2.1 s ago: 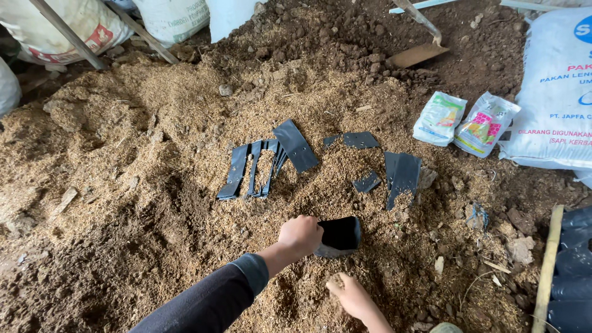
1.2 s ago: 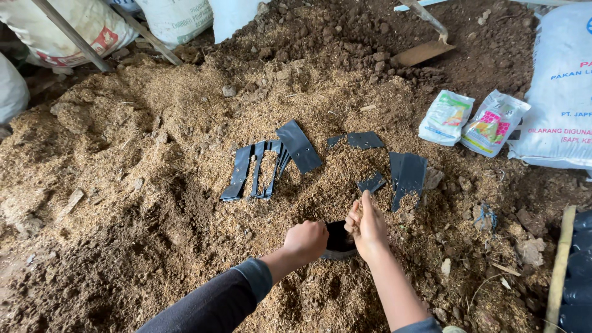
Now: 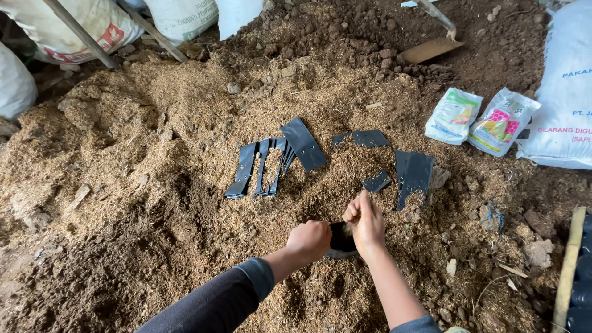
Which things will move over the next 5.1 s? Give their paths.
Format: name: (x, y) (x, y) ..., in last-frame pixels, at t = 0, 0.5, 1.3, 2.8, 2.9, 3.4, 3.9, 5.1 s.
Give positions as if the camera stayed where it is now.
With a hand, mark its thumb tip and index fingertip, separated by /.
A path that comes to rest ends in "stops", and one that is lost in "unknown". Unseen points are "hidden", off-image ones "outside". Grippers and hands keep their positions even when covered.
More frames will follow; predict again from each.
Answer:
right hand: (367, 191)/(358, 208) (362, 198)/(354, 211) (362, 236)/(363, 241) (328, 278)/(329, 287) (342, 271)/(343, 280) (390, 198)/(383, 216) (363, 188)/(355, 204) (368, 232)/(371, 238)

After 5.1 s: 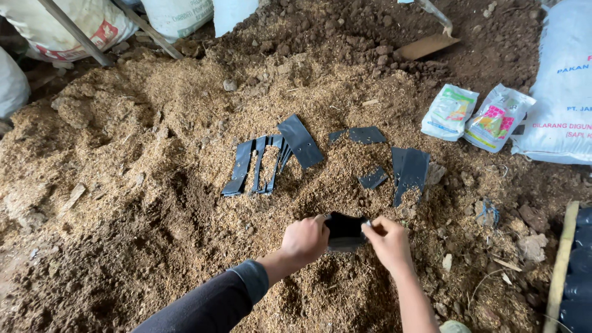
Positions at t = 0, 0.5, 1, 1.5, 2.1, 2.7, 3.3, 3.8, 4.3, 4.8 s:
black plastic planting bag: (345, 231) (344, 233) (346, 235) (345, 233) (340, 234) (341, 234) (346, 233) (345, 233) (340, 237) (346, 259)
left hand: (324, 225)/(322, 231) (321, 234)/(314, 247) (327, 232)/(316, 245) (322, 230)/(319, 246) (327, 233)/(322, 243) (328, 234)/(322, 243) (327, 233)/(321, 243) (325, 241)/(319, 250) (320, 242)/(316, 251) (328, 249)/(320, 264)
right hand: (364, 228)/(367, 233) (375, 228)/(370, 243) (334, 281)/(340, 284) (388, 223)/(381, 237) (372, 188)/(362, 201) (373, 187)/(364, 203) (395, 197)/(384, 210) (360, 235)/(364, 242) (352, 242)/(360, 248) (369, 264)/(369, 263)

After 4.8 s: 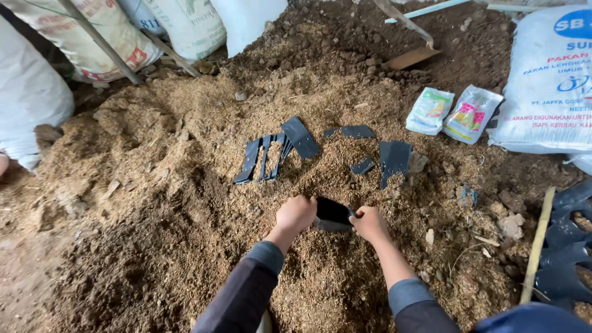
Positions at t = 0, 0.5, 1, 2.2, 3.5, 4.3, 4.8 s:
black plastic planting bag: (332, 215) (335, 216) (335, 205) stops
left hand: (316, 202)/(311, 217) (325, 208)/(312, 219) (325, 210)/(321, 216) (320, 203)/(312, 204) (321, 202)/(319, 201) (313, 204)/(312, 204) (307, 203)/(307, 204)
right hand: (351, 220)/(351, 221) (350, 221)/(350, 225) (320, 249)/(329, 241) (363, 153)/(350, 166) (352, 164)/(344, 176) (347, 198)/(349, 201) (351, 228)/(347, 232)

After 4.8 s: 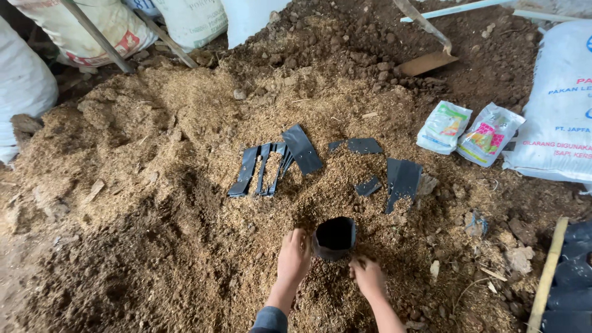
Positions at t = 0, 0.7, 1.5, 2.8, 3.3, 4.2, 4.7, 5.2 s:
left hand: (306, 238)/(306, 238) (296, 243)/(294, 233) (311, 254)/(310, 239) (341, 231)/(344, 227) (334, 239)/(348, 238) (318, 232)/(318, 235) (301, 239)/(295, 230) (284, 262)/(284, 246)
right hand: (353, 262)/(349, 266) (341, 228)/(350, 230) (345, 242)/(349, 246) (350, 243)/(349, 244) (352, 242)/(350, 243) (355, 241)/(354, 243) (350, 233)/(349, 242) (348, 233)/(347, 243)

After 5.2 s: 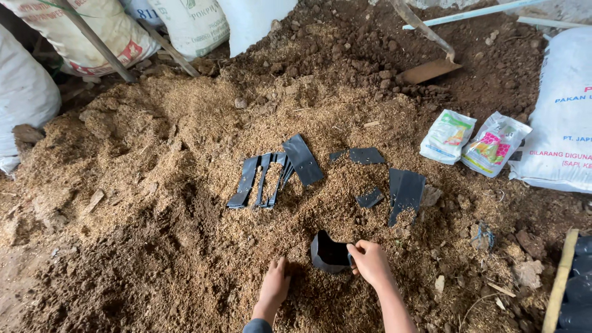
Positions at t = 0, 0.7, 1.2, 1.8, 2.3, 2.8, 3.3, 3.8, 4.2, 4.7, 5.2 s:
left hand: (285, 276)/(285, 260) (289, 234)/(288, 246) (332, 229)/(334, 234) (341, 238)/(346, 238) (345, 248)/(347, 241) (326, 235)/(322, 211) (313, 244)/(315, 249) (312, 253)/(312, 255) (338, 246)/(321, 238) (337, 262)/(338, 248) (328, 242)/(318, 244)
right hand: (350, 249)/(349, 259) (349, 250)/(350, 260) (350, 249)/(349, 258) (351, 248)/(348, 255) (352, 249)/(353, 260) (352, 251)/(354, 256) (352, 251)/(355, 258) (351, 252)/(352, 256) (344, 237)/(346, 242) (366, 249)/(357, 229) (354, 250)/(350, 251)

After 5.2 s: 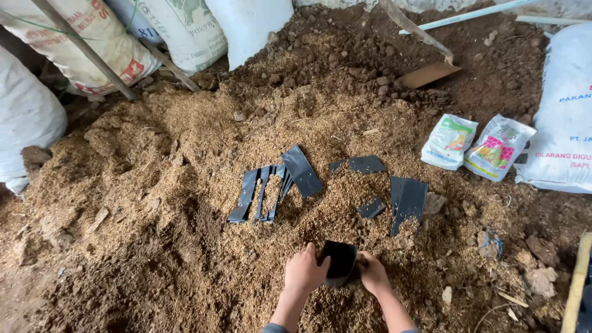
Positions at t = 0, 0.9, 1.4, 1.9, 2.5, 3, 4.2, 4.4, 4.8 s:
black plastic planting bag: (339, 262) (336, 266) (335, 266) (334, 268) (333, 269) (334, 269) (335, 266) (335, 263) (333, 280)
left hand: (328, 257)/(317, 259) (318, 260)/(318, 269) (323, 261)/(322, 271) (319, 260)/(319, 274) (320, 261)/(319, 274) (320, 260)/(319, 273) (316, 265)/(313, 275) (315, 260)/(316, 267) (314, 277)/(312, 283)
right hand: (355, 263)/(351, 265) (369, 220)/(358, 232) (363, 219)/(353, 239) (360, 222)/(349, 238) (356, 223)/(351, 241) (346, 233)/(344, 245) (352, 263)/(354, 267) (352, 264)/(353, 266) (352, 276)/(353, 282)

